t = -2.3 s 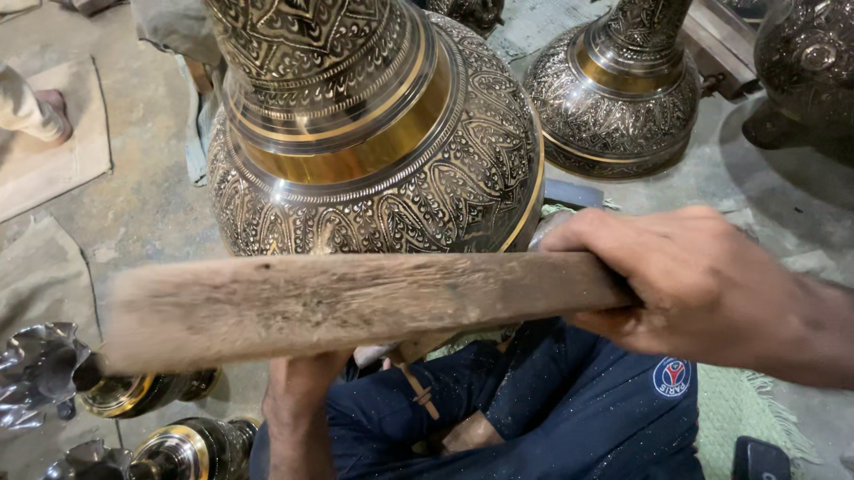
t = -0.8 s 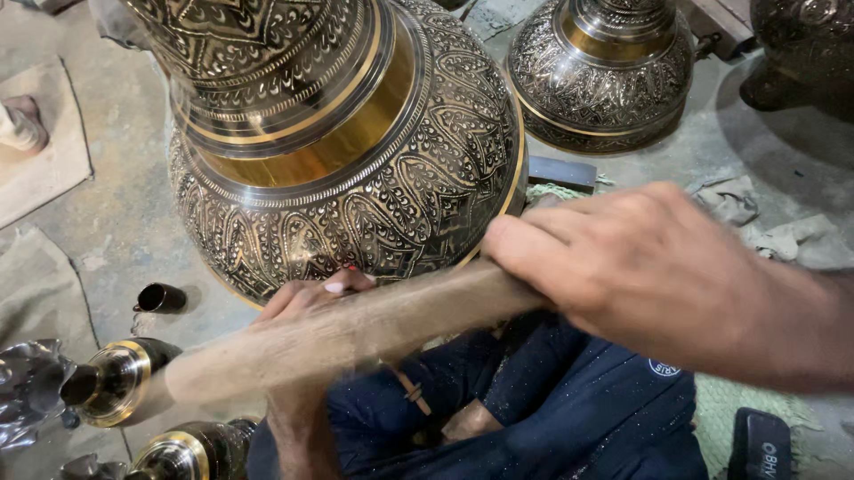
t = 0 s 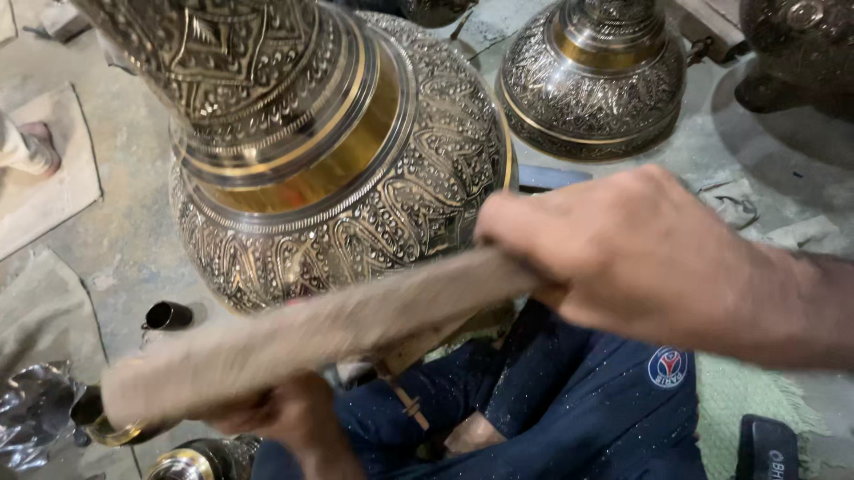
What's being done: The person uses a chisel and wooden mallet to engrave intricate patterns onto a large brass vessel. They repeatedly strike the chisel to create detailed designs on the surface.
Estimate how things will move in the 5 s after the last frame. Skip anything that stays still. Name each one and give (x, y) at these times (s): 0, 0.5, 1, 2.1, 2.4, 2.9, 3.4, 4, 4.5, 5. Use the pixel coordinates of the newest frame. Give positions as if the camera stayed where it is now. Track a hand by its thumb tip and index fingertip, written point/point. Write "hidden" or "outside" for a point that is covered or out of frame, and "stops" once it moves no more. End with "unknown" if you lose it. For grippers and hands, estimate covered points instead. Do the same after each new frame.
wooden mallet stick: (334, 327) (628, 209) (579, 193) (544, 170) (525, 193) (517, 177) (498, 189) (496, 184) (443, 354) (463, 332)
dark metal chisel: hidden (285, 347) (363, 294) (416, 224) (418, 228) (422, 234) (400, 255) (375, 279) (377, 289) (381, 302)
left hand: (273, 330)/(236, 336) (323, 316)/(283, 323) (388, 273)/(333, 277) (419, 236)/(408, 214) (420, 237)/(409, 214) (425, 242)/(412, 227) (411, 257)/(416, 232) (399, 277)/(354, 268) (424, 277)/(356, 283) (410, 288)/(363, 291)
right hand: (524, 274)/(512, 242) (600, 264)/(611, 246) (657, 259)/(642, 217) (682, 211)/(657, 168) (649, 207)/(626, 166) (627, 218)/(616, 174) (615, 225)/(613, 176) (642, 231)/(613, 163) (658, 228)/(614, 166) (551, 223)/(545, 194)

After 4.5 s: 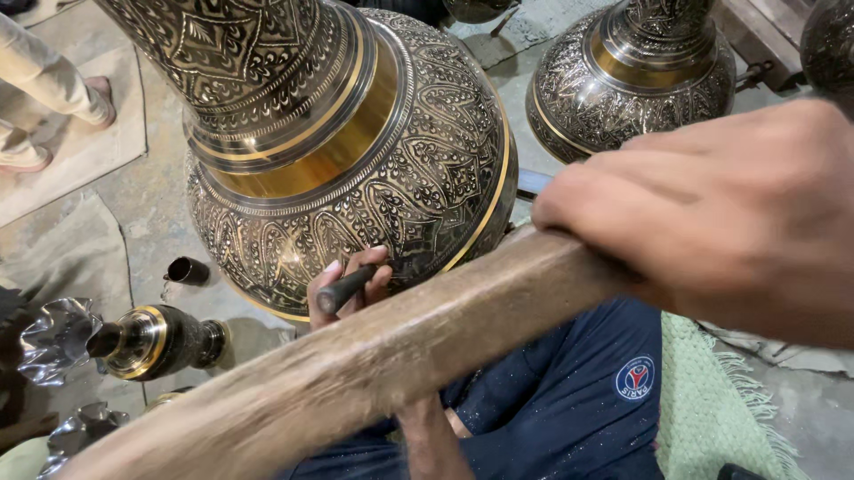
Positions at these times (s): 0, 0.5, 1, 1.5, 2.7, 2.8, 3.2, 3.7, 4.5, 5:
wooden mallet stick: (380, 360) (383, 345) (424, 377) (397, 324) (416, 386) (413, 345) (414, 351) (394, 347) (404, 359) (404, 360)
dark metal chisel: (347, 288) (354, 300) (345, 304) (345, 298) (359, 324) (364, 314) (372, 309) (373, 311) (373, 315) hidden
left hand: (395, 281)/(327, 280) (382, 289)/(338, 287) (372, 319)/(354, 288) (313, 312)/(314, 268) (375, 328)/(359, 294) (377, 326)/(361, 295) (387, 321)/(370, 296) (378, 318)/(360, 302) (403, 299)/(363, 304) (397, 309)/(348, 316)
right hand: (606, 266)/(566, 201) (485, 252)/(481, 224) (510, 302)/(494, 257) (540, 280)/(558, 265) (474, 292)/(505, 270) (485, 287)/(522, 264) (447, 295)/(493, 265) (477, 267)/(512, 242) (509, 287)/(534, 258) (435, 283)/(485, 255)

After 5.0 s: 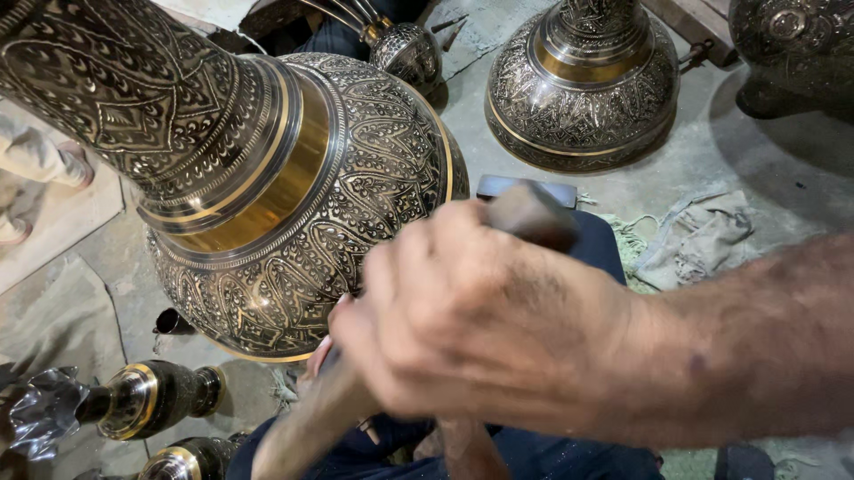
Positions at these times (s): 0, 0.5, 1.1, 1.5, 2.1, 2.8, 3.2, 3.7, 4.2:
wooden mallet stick: (340, 397) (320, 377) (538, 220) (543, 236) (509, 261) (537, 186) (334, 369) (352, 356) (364, 417)
dark metal chisel: hidden hidden (403, 257) (427, 264) (430, 269) (324, 326) (332, 311) (329, 326) (321, 351)
left hand: (357, 339)/(312, 351) (294, 370)/(224, 400) (380, 282)/(402, 232) (381, 270)/(419, 244) (384, 273)/(430, 256) (338, 312)/(297, 308) (359, 322)/(311, 310) (341, 337)/(312, 327) (337, 350)/(323, 322)
right hand: (370, 317)/(412, 285) (406, 309)/(412, 280) (555, 305)/(561, 276) (557, 303)/(555, 277) (542, 306)/(548, 285) (555, 281)/(563, 257) (551, 278)/(493, 230) (423, 278)/(465, 247) (413, 336)/(418, 304)

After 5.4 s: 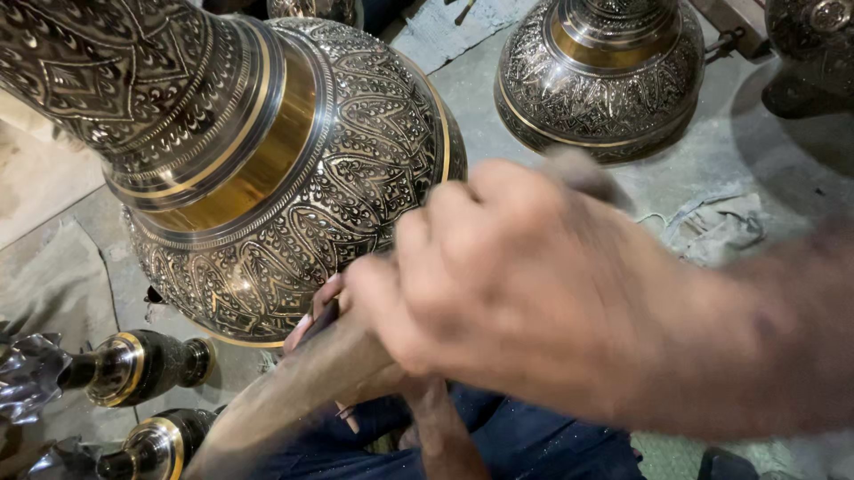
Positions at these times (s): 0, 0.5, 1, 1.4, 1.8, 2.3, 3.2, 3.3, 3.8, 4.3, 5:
wooden mallet stick: (334, 367) (364, 393) (371, 385) (402, 372) (421, 369) (452, 219) (502, 133) (462, 188) (372, 287) (360, 320) (373, 322)
dark metal chisel: (322, 321) (321, 336) (327, 334) (333, 328) (333, 328) (215, 372) (304, 319) (306, 329) (298, 326) (290, 323) hidden
left hand: (363, 322)/(331, 307) (366, 315)/(332, 305) (367, 305)/(332, 301) (368, 305)/(325, 307) (368, 299)/(328, 308) (251, 332)/(215, 347) (318, 313)/(276, 309) (315, 312)/(283, 320) (325, 323)/(292, 317) (327, 341)/(279, 312) (329, 336)/(310, 302)
right hand: (403, 307)/(425, 275) (407, 278)/(431, 253) (465, 249)/(486, 245) (497, 253)/(516, 243) (476, 260)/(508, 241) (567, 242)/(560, 205) (633, 196)/(612, 143) (620, 201)/(579, 142) (504, 247)/(445, 195) (504, 257)/(465, 223) (501, 249)/(470, 215)

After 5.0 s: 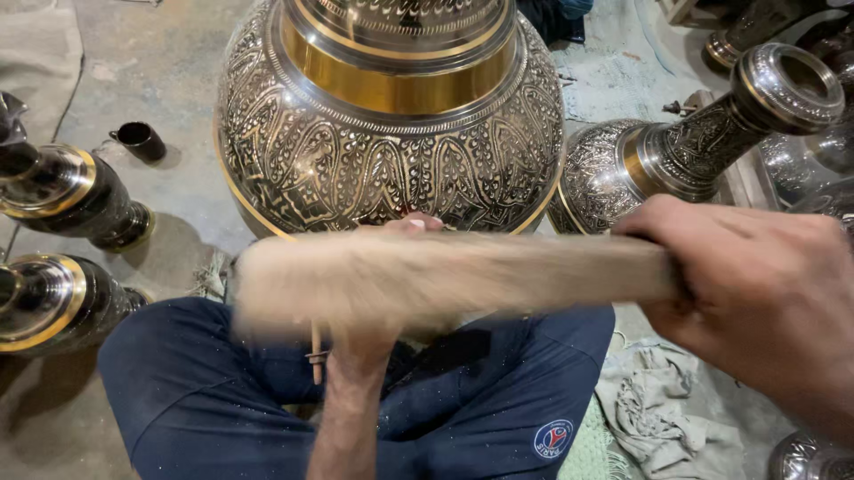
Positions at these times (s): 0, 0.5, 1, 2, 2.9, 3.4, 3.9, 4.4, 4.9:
wooden mallet stick: (460, 276) (498, 263) (714, 147) (740, 225) (657, 207) (726, 244) (578, 257) (673, 250) (620, 266)
dark metal chisel: hidden hidden (459, 199) (494, 220) (476, 217) (467, 222) (379, 193) (281, 160) (422, 215)
left hand: (419, 263)/(417, 225) (414, 261)/(424, 230) (448, 218)/(468, 171) (438, 232)/(486, 185) (443, 230)/(466, 179) (451, 256)/(449, 195) (417, 245)/(441, 205) (331, 192)/(286, 138) (432, 239)/(434, 193)
right hand: (626, 283)/(630, 242) (626, 281)/(627, 247) (656, 311)/(668, 253) (613, 261)/(648, 232) (613, 275)/(630, 236) (617, 262)/(631, 244) (628, 273)/(635, 232) (599, 307)/(619, 298) (568, 344)/(581, 332)

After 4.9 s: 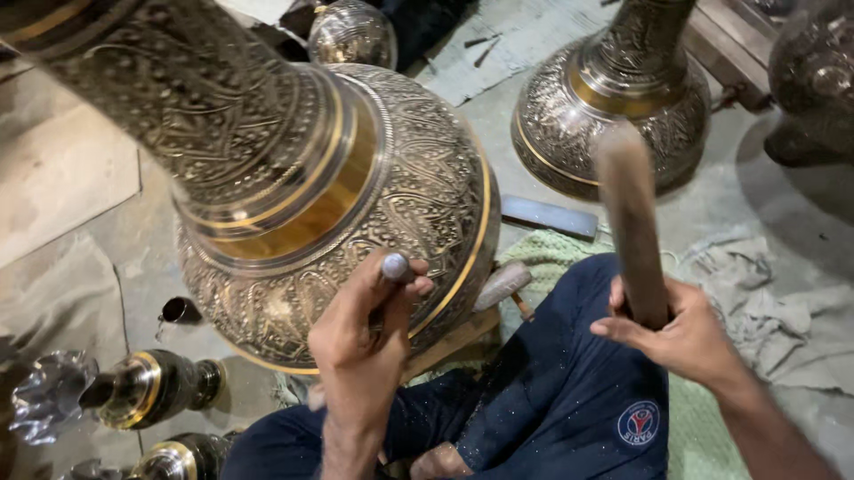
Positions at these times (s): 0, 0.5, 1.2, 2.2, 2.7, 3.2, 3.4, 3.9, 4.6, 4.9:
wooden mallet stick: (632, 227) (488, 244) (458, 273) (477, 252) (467, 250) (424, 323) (451, 281) (448, 273) (466, 247) (469, 241)
dark metal chisel: (394, 272) (407, 275) hidden hidden (409, 288) (424, 271) (422, 273) (419, 277) (414, 283) (410, 279)
left hand: (412, 289)/(396, 250) (417, 267)/(413, 255) (432, 284)/(435, 258) (419, 269)/(416, 272) (421, 277)/(417, 279) (445, 280)/(440, 258) (415, 288)/(421, 277) (408, 294)/(407, 291) (417, 283)/(417, 265) (430, 273)/(426, 256)
right hand: (603, 323)/(614, 306) (630, 310)/(628, 239) (613, 297)/(605, 245) (606, 248)/(603, 245) (622, 257)/(610, 230) (608, 266)/(600, 250) (601, 262)/(603, 252) (597, 256)/(600, 249) (605, 245)/(602, 233) (593, 258)/(603, 240)

